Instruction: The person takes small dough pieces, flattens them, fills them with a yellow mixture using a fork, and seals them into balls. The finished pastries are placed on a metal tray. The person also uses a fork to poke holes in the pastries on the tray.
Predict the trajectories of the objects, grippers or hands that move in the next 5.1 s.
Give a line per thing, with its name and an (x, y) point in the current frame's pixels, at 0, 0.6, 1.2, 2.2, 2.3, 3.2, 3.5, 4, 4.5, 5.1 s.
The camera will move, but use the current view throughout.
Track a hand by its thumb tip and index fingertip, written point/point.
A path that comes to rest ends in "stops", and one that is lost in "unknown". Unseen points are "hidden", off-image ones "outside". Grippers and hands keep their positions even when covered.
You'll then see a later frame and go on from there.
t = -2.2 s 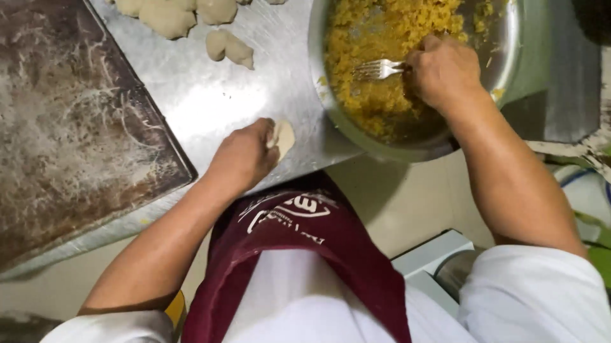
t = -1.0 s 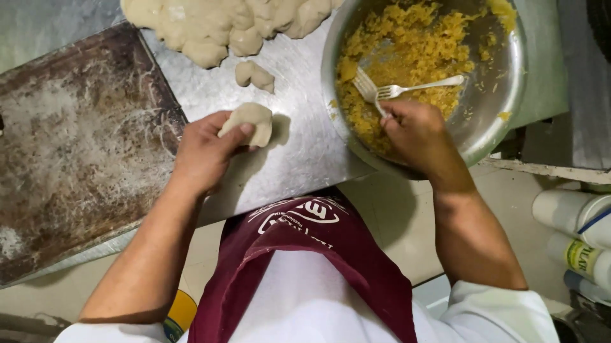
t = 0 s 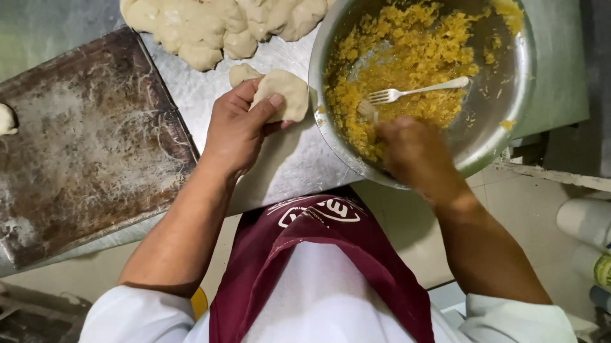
metal fork: (384, 131) (399, 138) (422, 154) (455, 135) stops
small dough piece: (283, 95) (310, 92) (340, 115) (259, 149) (257, 144) (233, 149) (190, 142) (54, 105) stops
small dough piece: (244, 74) (244, 74) (244, 74) (244, 74) (244, 74) (244, 74) (244, 74) (235, 70) (287, 123) (262, 129)
left hand: (277, 96)/(278, 84) (305, 91)/(307, 83) (322, 111)/(343, 98) (259, 151)/(258, 144) (261, 151)/(261, 142) outside outside outside (214, 163)/(208, 139) (251, 172)/(251, 152)
right hand: (386, 147)/(373, 135) (409, 157)/(398, 139) (435, 163)/(423, 146) (265, 153)/(257, 139) (262, 153)/(254, 122) (231, 117)/(227, 109) (181, 155)/(173, 138) (162, 81)/(148, 71) (257, 132)/(256, 119) (254, 153)/(234, 124)

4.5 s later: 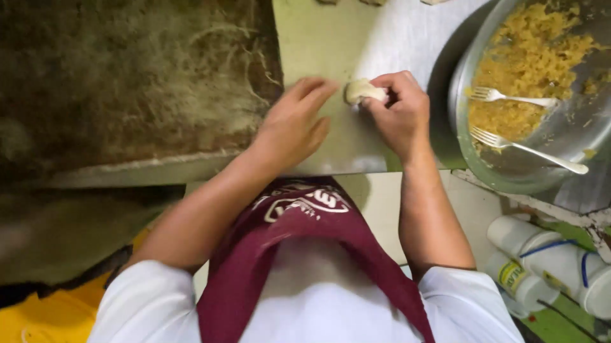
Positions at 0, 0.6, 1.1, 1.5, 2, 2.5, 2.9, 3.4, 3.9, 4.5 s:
metal fork: (528, 151) (528, 151) (528, 151) (528, 151) (509, 149) (486, 144) (544, 150) (550, 153) (529, 150) (529, 150)
small dough piece: (366, 92) (341, 92) (342, 97) (340, 105) (351, 103) (346, 104) (458, 101) (519, 111) (389, 128) (366, 126)
left hand: (324, 118)/(332, 90) (344, 138)/(354, 116) (328, 136)/(341, 104) (331, 108)/(333, 102) (364, 120)/(356, 111) (359, 103)/(358, 96) (474, 109)/(467, 84) (537, 109)/(534, 98) (396, 134)/(398, 109) (364, 134)/(363, 127)
right hand: (367, 96)/(375, 81) (369, 120)/(361, 81) (384, 59)/(380, 36) (381, 103)/(378, 73) (546, 156)/(534, 156) (504, 148)/(499, 143) (569, 161)/(576, 147) (579, 173)/(586, 165) (424, 139)/(430, 125) (370, 131)/(373, 134)

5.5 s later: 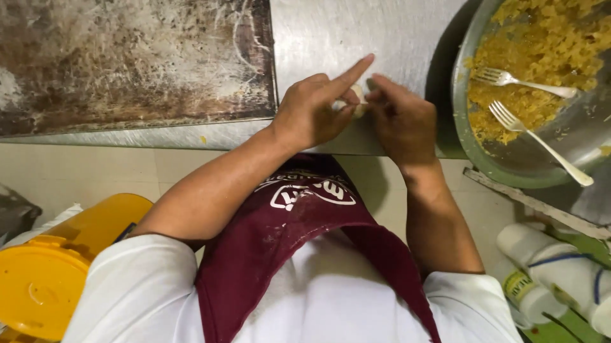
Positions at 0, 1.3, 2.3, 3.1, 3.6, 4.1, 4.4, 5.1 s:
small dough piece: (356, 101) outside outside stops
left hand: (353, 112)/(367, 62) outside outside outside outside unknown
right hand: (375, 99)/(373, 80) outside outside outside outside outside outside outside

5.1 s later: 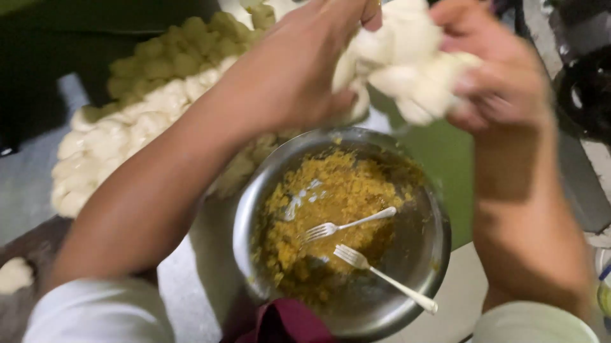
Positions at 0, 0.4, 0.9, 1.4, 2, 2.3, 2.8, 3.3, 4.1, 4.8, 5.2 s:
metal fork: (384, 276) (384, 276) (384, 276) (384, 276) (384, 276) (384, 276) (381, 264) (362, 262) (342, 302) (401, 291) (380, 272)
clump of dough pieces: (396, 62) (208, 258) (191, 262) (190, 259) stops
small dough piece: hidden hidden hidden outside (219, 325) (200, 342) (226, 330) (230, 337) (196, 321) (303, 297) outside
small dough piece: hidden (237, 291) (248, 296) (251, 288) stops
left hand: (346, 102)/(367, 39) (174, 319)/(151, 263) outside/(130, 322) (104, 291)/(105, 279) outside/(236, 339) outside (215, 334)/(209, 323) outside/(222, 338) (177, 324)/(188, 300) (271, 293)/(299, 271) outside/(199, 317)
right hand: (458, 88)/(433, 24) (239, 313)/(220, 272) (228, 323)/(236, 296) outside outside (184, 318)/(172, 310) (383, 275)/(388, 273) (374, 283)/(374, 287) (337, 339)/(329, 323) (411, 331)/(408, 323) outside

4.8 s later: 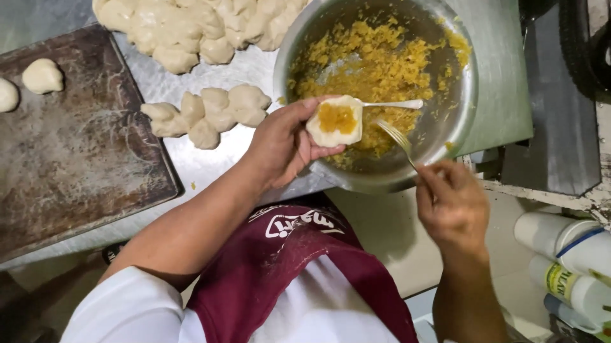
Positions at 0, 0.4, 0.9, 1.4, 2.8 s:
metal fork: (411, 162) (395, 147) stops
small dough piece: (336, 121) (233, 164) (212, 184) (227, 179) (75, 84)
left hand: (312, 104)/(335, 103) (229, 163)/(229, 137) (216, 190)/(206, 174) (229, 178)/(227, 169) outside
right hand: (422, 173)/(421, 166) (250, 162)/(249, 150) (223, 183)/(215, 180) (236, 183)/(225, 153) (85, 102)/(54, 72)

